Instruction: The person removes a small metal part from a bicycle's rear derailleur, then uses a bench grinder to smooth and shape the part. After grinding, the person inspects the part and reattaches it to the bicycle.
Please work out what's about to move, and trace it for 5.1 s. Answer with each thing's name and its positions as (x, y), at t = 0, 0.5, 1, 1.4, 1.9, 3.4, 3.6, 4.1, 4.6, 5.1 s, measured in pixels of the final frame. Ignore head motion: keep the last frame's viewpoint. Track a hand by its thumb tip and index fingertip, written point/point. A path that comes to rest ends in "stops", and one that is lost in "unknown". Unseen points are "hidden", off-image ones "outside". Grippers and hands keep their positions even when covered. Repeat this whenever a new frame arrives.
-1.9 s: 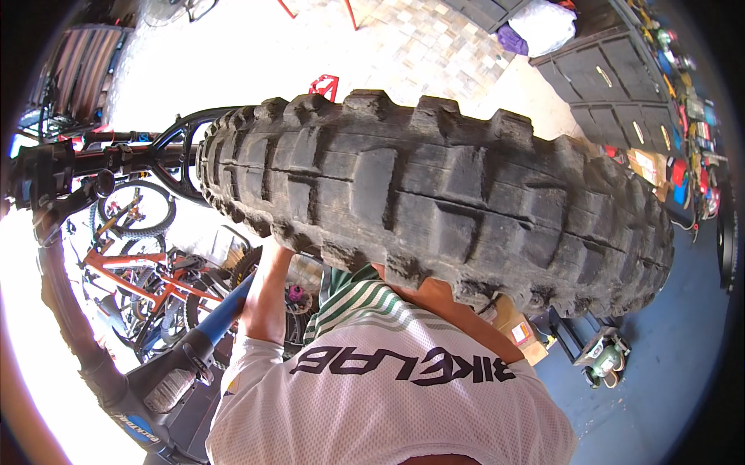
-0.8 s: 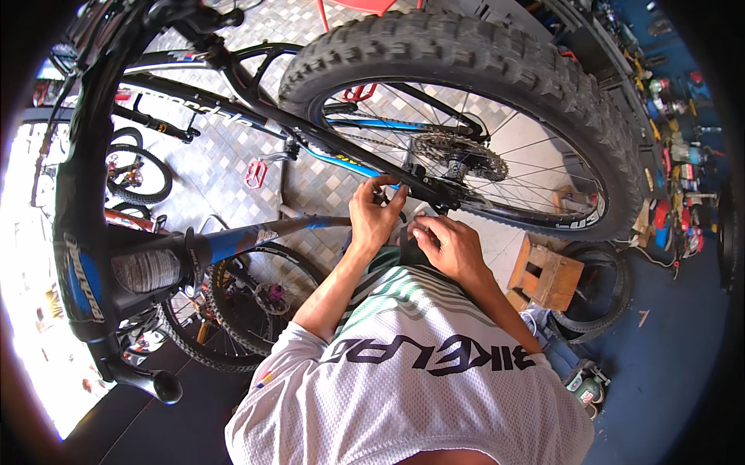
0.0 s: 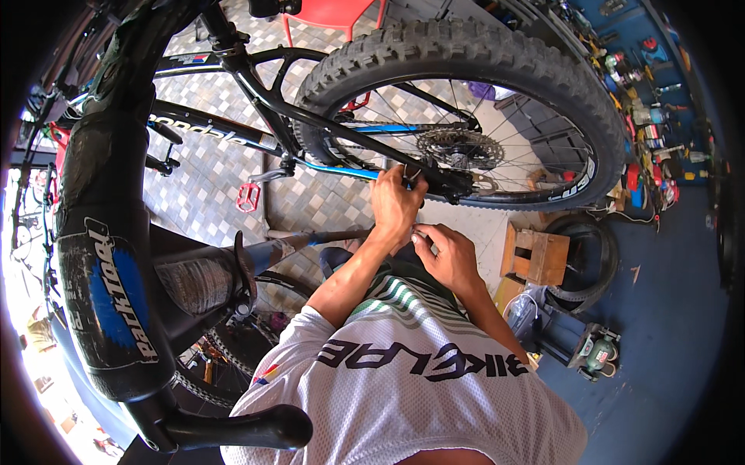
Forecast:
left hand: (422, 181)/(413, 180) (421, 182)/(414, 182) (415, 207)/(409, 210) (406, 214)/(408, 200) (416, 177)/(407, 160) (412, 183)/(405, 167) (411, 182)/(402, 168) (415, 179)/(411, 163) (421, 166)/(418, 151) (419, 163)/(416, 144)
right hand: (418, 238)/(421, 232) (432, 224)/(432, 216) (436, 197)/(437, 187) (444, 206)/(436, 203) (445, 186)/(437, 175) (405, 168)/(403, 153) (404, 172)/(401, 152) (407, 163)/(402, 145) (412, 156)/(410, 142) (417, 150)/(415, 138)

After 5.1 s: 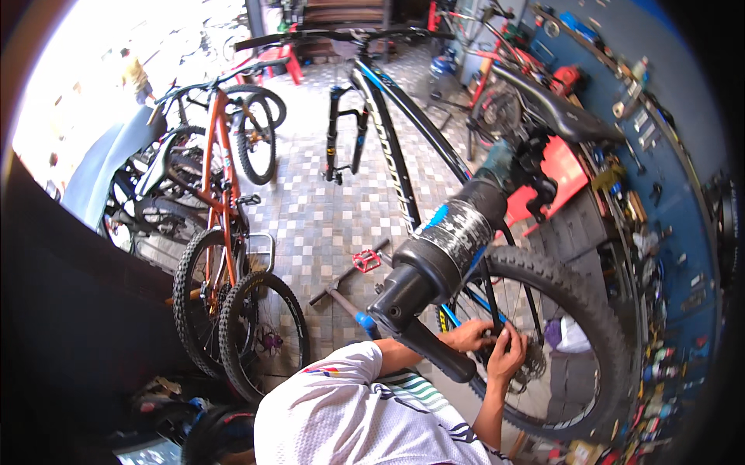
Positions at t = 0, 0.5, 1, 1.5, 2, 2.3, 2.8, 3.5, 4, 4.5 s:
small flat black metal part: hidden hidden (491, 396) (526, 464) outside outside outside (637, 407) hidden hidden
blue-handled hand tool: hidden (445, 355) (466, 399) (512, 460) outside outside (612, 447) hidden hidden (656, 388)
left hand: (494, 341)/(502, 329) (460, 343)/(466, 339) (488, 387)/(493, 385) (532, 452)/(530, 448) outside outside (621, 438)/(619, 440) (636, 399)/(635, 396) (637, 394)/(637, 392) (659, 381)/(660, 380)
right hand: (506, 331)/(509, 324) (500, 368)/(502, 361) (484, 405)/(502, 398) (514, 464)/(538, 459) outside outside outside (637, 408)/(638, 407) (637, 404)/(635, 402) (652, 410)/(651, 408)

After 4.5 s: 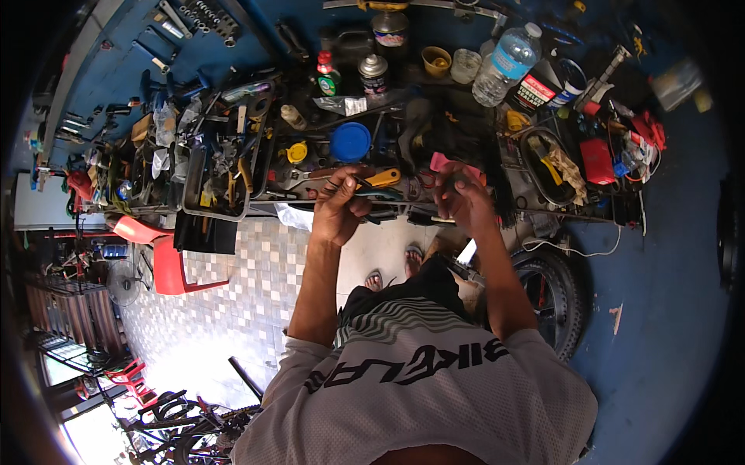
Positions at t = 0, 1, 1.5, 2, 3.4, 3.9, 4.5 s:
small flat black metal part: hidden (324, 233) (301, 226) (251, 352) outside outside outside
blue-handled hand tool: (370, 191) (357, 219) (436, 161) hidden hidden hidden hidden
left hand: (351, 180)/(354, 169) (319, 237)/(305, 203) (292, 233)/(282, 219) (251, 353)/(235, 354) outside outside (449, 461)/(453, 461)
right hand: (456, 179)/(448, 175) (362, 195)/(355, 190) (428, 155)/(439, 151) (335, 173)/(339, 167) outside outside outside

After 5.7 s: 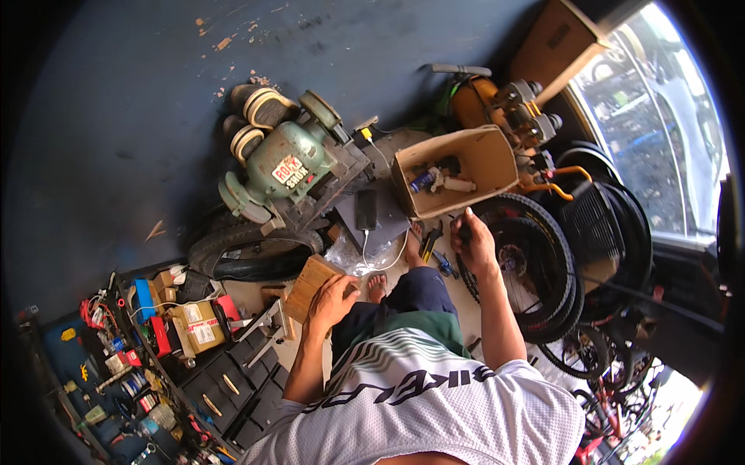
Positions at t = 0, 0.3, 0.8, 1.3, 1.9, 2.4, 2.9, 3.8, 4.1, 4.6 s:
small flat black metal part: (463, 230) (430, 171) (405, 140) hidden hidden hidden hidden hidden hidden hidden
black power cord with plug: hidden hidden hidden (330, 171) (334, 174) (353, 157) (366, 132) (382, 137) stops
left hand: (357, 292)/(354, 279) (359, 266)/(354, 255) (343, 219)/(339, 219) (375, 175)/(373, 170) (353, 190)/(355, 187) (354, 182)/(348, 184) (356, 166)/(358, 168) (370, 182)/(368, 181) stops
right hand: (471, 208)/(458, 224) (426, 155)/(425, 174) (397, 137)/(399, 139) (453, 164)/(452, 166) (464, 177)/(464, 182) (389, 133)/(394, 132) (384, 135)/(385, 138) (377, 136)/(382, 141) stops

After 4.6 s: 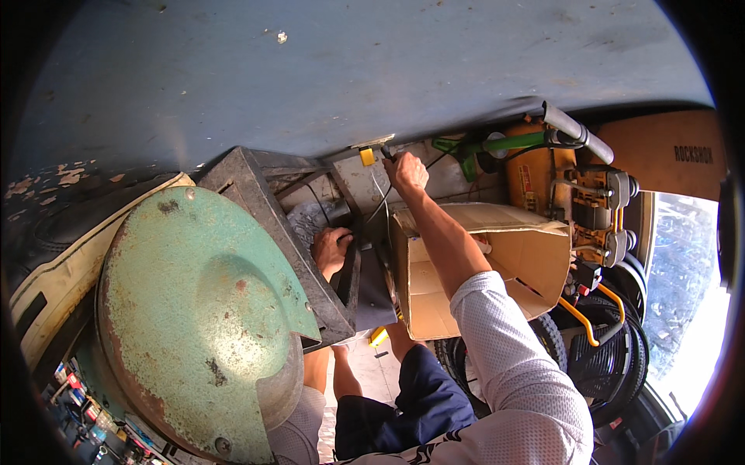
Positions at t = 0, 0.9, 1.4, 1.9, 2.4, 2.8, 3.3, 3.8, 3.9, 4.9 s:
small flat black metal part: hidden (444, 206) (386, 397) (386, 429) outside outside outside outside outside outside
pair of black shoes with cream soles: (64, 262) (64, 262) (64, 262) (64, 262) (104, 198) hidden (138, 433) (181, 350) (182, 349) (207, 321)
left hand: (350, 238)/(348, 230) (336, 322)/(334, 311) (233, 328)/(237, 323) (231, 423)/(223, 393) unknown
right hand: (385, 163)/(395, 164) (422, 207)/(425, 196) (402, 398)/(385, 377) (416, 430)/(379, 400) outside/(405, 453) outside outside outside outside outside

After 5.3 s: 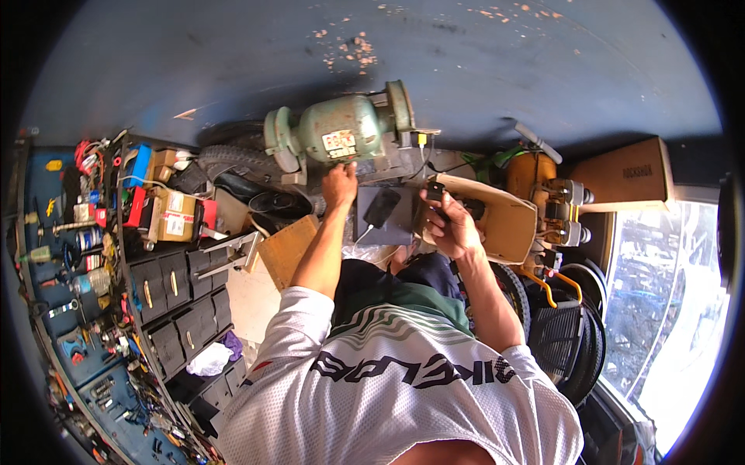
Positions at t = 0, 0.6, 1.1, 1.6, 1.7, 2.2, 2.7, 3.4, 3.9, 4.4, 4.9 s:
small flat black metal part: (435, 192) (433, 176) (422, 165) (413, 168) (412, 166) (408, 159) (409, 156) stops
left hand: (355, 162)/(348, 171) (345, 162)/(347, 171) (390, 178)/(393, 183) (405, 170)/(409, 176) (405, 168)/(408, 172) (407, 165)/(403, 158) stops
right hand: (448, 194)/(432, 190) (447, 179)/(437, 163) (428, 170)/(426, 154) (417, 175)/(416, 163) (416, 173)/(415, 162) (413, 166)/(414, 156) (415, 160)/(415, 155) stops

